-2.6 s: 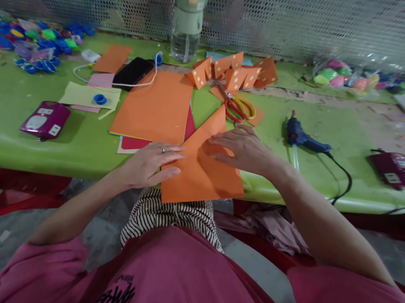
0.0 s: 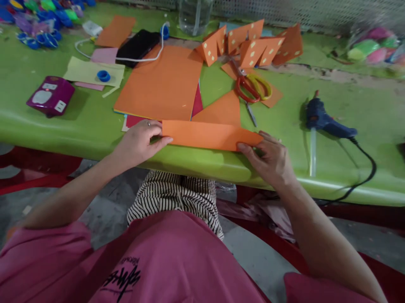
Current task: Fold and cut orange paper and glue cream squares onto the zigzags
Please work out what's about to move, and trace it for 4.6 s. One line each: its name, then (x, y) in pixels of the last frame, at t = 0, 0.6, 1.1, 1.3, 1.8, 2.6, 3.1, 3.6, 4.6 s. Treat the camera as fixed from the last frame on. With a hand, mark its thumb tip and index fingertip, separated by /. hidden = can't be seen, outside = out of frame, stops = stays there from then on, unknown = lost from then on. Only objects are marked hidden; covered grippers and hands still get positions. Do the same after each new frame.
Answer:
left hand: (170, 137)/(162, 141) (176, 129)/(165, 132) (173, 128)/(164, 134) (173, 127)/(164, 133) (174, 126)/(166, 132) (172, 127)/(166, 129) (173, 126)/(165, 130) (179, 132)/(197, 120) (182, 135)/(206, 141)
right hand: (238, 144)/(237, 149) (238, 127)/(246, 141) (238, 139)/(243, 144) (238, 140)/(243, 146) (238, 140)/(247, 147) (237, 138)/(247, 143) (239, 137)/(245, 144) (237, 140)/(243, 139) (237, 139)/(241, 122)

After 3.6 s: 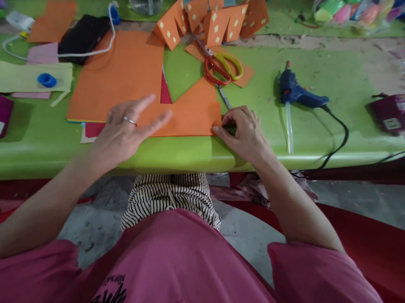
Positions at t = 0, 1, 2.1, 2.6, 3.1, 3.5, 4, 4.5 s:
folded orange paper triangle: (191, 112) (194, 112) (190, 111) (202, 119) (200, 126) (199, 126) (203, 123) (204, 123)
red and yellow scissors: (218, 64) (218, 64) (218, 64) (218, 64) (218, 64) (218, 64) (215, 57) (224, 58)
left hand: (148, 131)/(165, 114) (154, 133)/(181, 135) (98, 140)/(132, 131) (204, 183)/(204, 140) (161, 180)/(168, 149) (157, 170)/(174, 157) (180, 143)/(187, 127) (184, 140)/(187, 125)
right hand: (214, 128)/(219, 125) (212, 127)/(213, 107) (211, 146)/(209, 125) (201, 168)/(213, 134) (219, 163)/(230, 133) (227, 152)/(227, 134) (222, 72)/(226, 61) (223, 96)/(225, 97)

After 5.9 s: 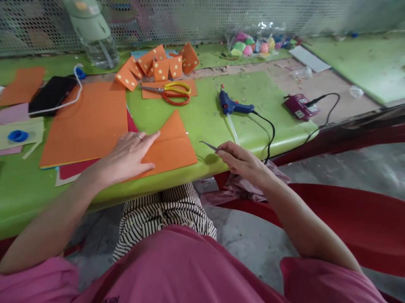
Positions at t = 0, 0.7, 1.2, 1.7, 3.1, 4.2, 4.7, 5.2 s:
folded orange paper triangle: (168, 150) (169, 150) (167, 150) (173, 150) (169, 152) (175, 149) (174, 143) (167, 144)
small metal craft knife: (211, 146) (204, 165) (204, 162) (206, 158) (204, 158) (207, 154) (201, 142) (196, 141)
left hand: (151, 161)/(158, 134) (154, 164)/(160, 139) (175, 143)/(187, 143) (173, 147)/(188, 129) (172, 144)/(170, 142) (183, 142)/(191, 135) (181, 133)/(186, 123) (179, 144)/(188, 133)
right hand: (216, 151)/(216, 155) (208, 168)/(210, 174) (210, 160)/(212, 175) (211, 157)/(214, 171) (210, 157)/(213, 171) (211, 158)/(215, 158) (206, 144)/(202, 142) (203, 141)/(199, 142)

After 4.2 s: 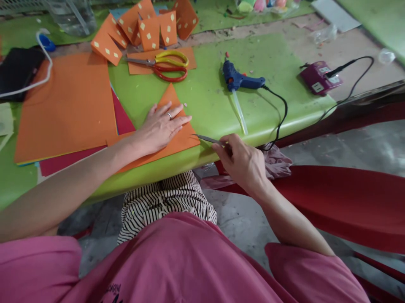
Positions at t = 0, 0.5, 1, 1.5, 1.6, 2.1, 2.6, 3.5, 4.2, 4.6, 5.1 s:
folded orange paper triangle: (172, 135) (172, 128) (163, 130) (161, 130) (161, 130) (161, 128) (161, 126) (158, 130) (163, 123) stops
small metal craft knife: (209, 140) (201, 125) (196, 125) (198, 130) (193, 129) (189, 134) (187, 133) (182, 137) (176, 139) (171, 146) (163, 148)
left hand: (181, 127)/(190, 118) (179, 115)/(184, 104) (176, 129)/(187, 115) (176, 128)/(186, 114) (175, 128)/(187, 114) (176, 127)/(187, 114) (177, 127)/(187, 114) (163, 126)/(176, 111) (151, 136)/(164, 122) stops
right hand: (213, 144)/(217, 144) (208, 127)/(203, 126) (204, 124)/(199, 126) (203, 128)/(198, 131) (203, 128)/(198, 131) (196, 133)/(191, 134) (193, 134)/(188, 134) (190, 137)/(187, 138) (183, 139)/(182, 141) (178, 146)/(176, 148) (172, 146)/(170, 148)

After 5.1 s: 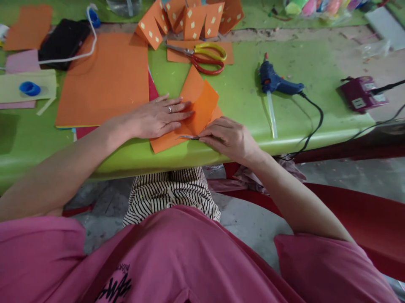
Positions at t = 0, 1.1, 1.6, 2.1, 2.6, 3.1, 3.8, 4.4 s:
folded orange paper triangle: (192, 114) (197, 108) (195, 105) (192, 98) (196, 95) (199, 95) (199, 93) (191, 98)
orange paper strip: hidden hidden hidden hidden hidden (178, 101) (171, 110) (119, 59)
small metal craft knife: (192, 137) (176, 143) (175, 147) (175, 135) (173, 135) (218, 123) (236, 84) (238, 79)
left hand: (184, 123)/(192, 113) (183, 120)/(192, 113) (184, 122)/(193, 113) (175, 125)/(186, 120) (177, 121)/(189, 113) (176, 123)/(181, 96) (154, 93)/(161, 88) (134, 79)/(131, 42)
right hand: (202, 137)/(198, 139) (186, 144)/(182, 144) (181, 147)/(178, 148) (182, 135)/(178, 137) (181, 135)/(178, 137) (224, 120)/(225, 121) (237, 101)/(233, 99) (227, 105)/(220, 92)

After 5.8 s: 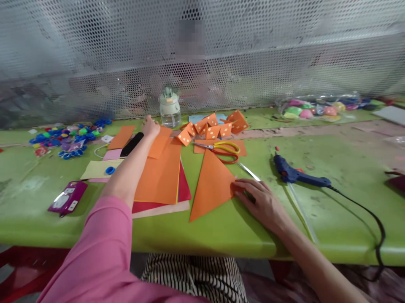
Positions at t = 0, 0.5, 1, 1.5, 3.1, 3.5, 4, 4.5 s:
folded orange paper triangle: (211, 183) (211, 182) (214, 203) (258, 252) (189, 215) (189, 219) (188, 217) (188, 213)
left hand: (159, 120)/(157, 117) (204, 213)/(204, 192) (204, 231)/(207, 227) (208, 220)/(214, 218) (189, 240)/(193, 240) (182, 246)/(186, 253) unknown
right hand: (236, 191)/(230, 185) (233, 193)/(230, 182) (207, 257)/(203, 212) (261, 269)/(238, 247) (205, 249)/(194, 246) (200, 268)/(187, 253) (222, 239)/(216, 230) (208, 239)/(203, 235)

